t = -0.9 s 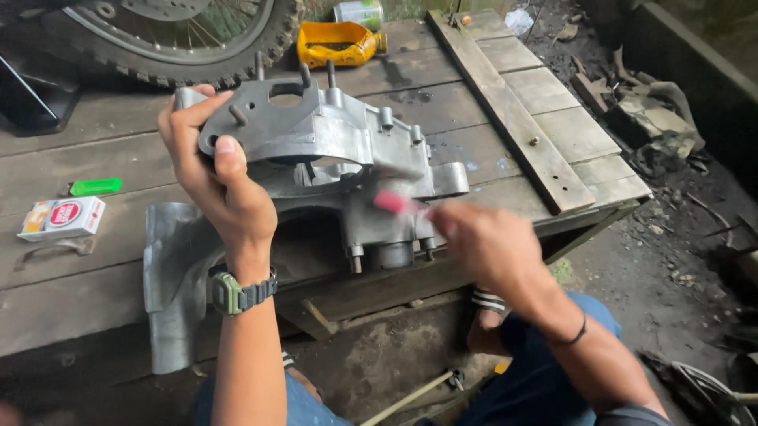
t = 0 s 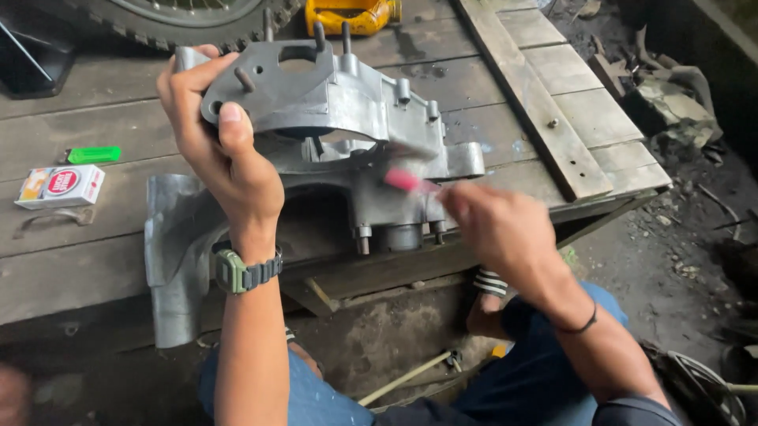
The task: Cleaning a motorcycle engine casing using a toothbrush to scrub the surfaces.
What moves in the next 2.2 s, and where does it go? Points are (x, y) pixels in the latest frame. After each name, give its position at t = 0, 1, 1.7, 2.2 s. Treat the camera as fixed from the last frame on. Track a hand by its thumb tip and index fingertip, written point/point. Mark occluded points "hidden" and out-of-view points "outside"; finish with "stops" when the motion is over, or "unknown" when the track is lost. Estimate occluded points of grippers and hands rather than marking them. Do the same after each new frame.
pink toothbrush: (419, 186) (427, 180) (395, 224) (415, 195)
right hand: (451, 201)/(454, 209) (460, 197)/(463, 210) (424, 240)/(431, 242) (445, 211)/(450, 218)

